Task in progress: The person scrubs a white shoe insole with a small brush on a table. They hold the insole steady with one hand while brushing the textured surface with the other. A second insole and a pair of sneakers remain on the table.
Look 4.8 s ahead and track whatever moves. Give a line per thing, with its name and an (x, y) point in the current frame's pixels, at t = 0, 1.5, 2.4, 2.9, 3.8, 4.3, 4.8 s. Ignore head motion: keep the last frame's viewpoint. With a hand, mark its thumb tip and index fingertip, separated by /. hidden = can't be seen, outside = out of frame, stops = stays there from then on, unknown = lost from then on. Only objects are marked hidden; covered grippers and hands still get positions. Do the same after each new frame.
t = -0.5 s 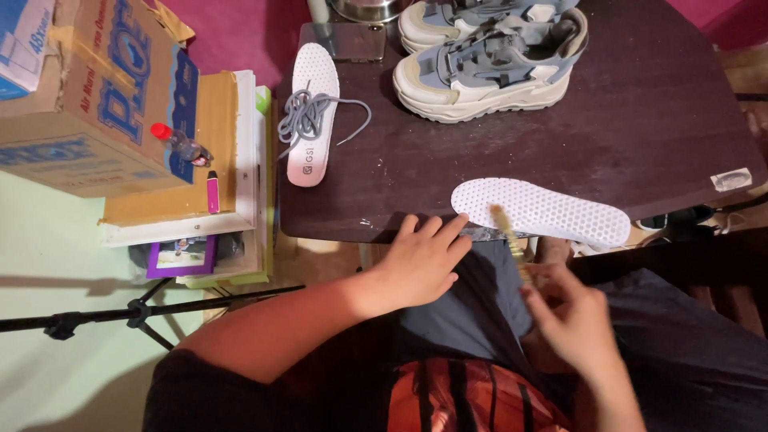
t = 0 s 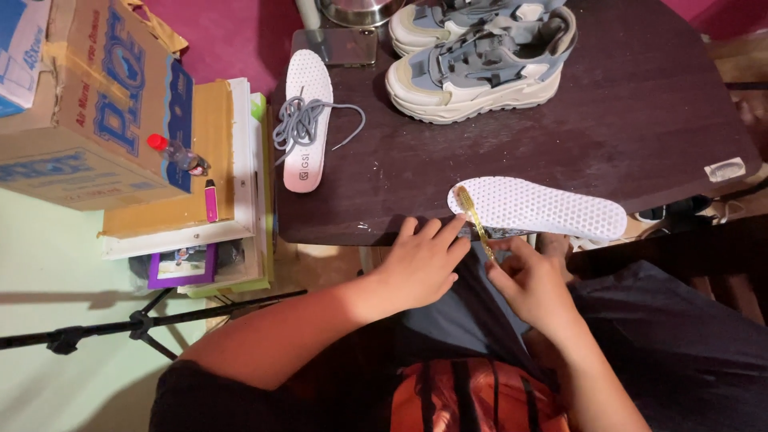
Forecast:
yellow toothbrush: (478, 226) (535, 239) (496, 221) (450, 278) (463, 266) (454, 202) (439, 183)
white honeycomb-textured insole: (538, 206) (540, 214) (542, 211) (542, 211) (542, 211) (542, 211) (511, 172)
left hand: (452, 275)/(465, 242) (454, 273)/(476, 228) (485, 267)/(491, 227) (472, 256)/(476, 271) (487, 260)/(487, 279) (453, 222)/(455, 214) (427, 196)/(441, 180)
right hand: (491, 269)/(493, 251) (562, 278)/(561, 259) (505, 265)/(509, 246) (478, 317)/(488, 305) (490, 269)/(494, 250) (589, 232)/(614, 207) (539, 198)/(551, 173)

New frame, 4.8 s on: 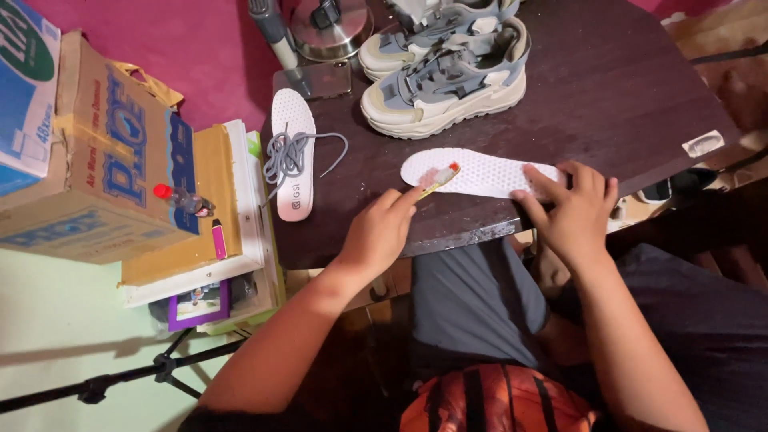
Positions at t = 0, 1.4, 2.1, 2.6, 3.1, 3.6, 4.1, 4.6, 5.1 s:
yellow toothbrush: (420, 196) (402, 178) (417, 194) (402, 182) (440, 202) (409, 182) (453, 213) (451, 212) (404, 184)
white honeycomb-textured insole: (490, 175) (478, 184) (464, 193) (462, 192) (469, 190) (468, 191) (472, 185) stops
left hand: (411, 209)/(422, 193) (384, 204)/(398, 184) (396, 215)/(415, 196) (383, 209)/(398, 188) (410, 229)/(432, 204) (381, 208)/(402, 185) (419, 231)/(446, 208) (422, 239)/(443, 211) (379, 214)/(395, 186)
right hand: (521, 196)/(528, 172) (512, 211)/(524, 187) (495, 221)/(508, 197) (495, 223)/(508, 196) (494, 231)/(508, 213) (494, 230)/(510, 208) (496, 224)/(516, 205) stops

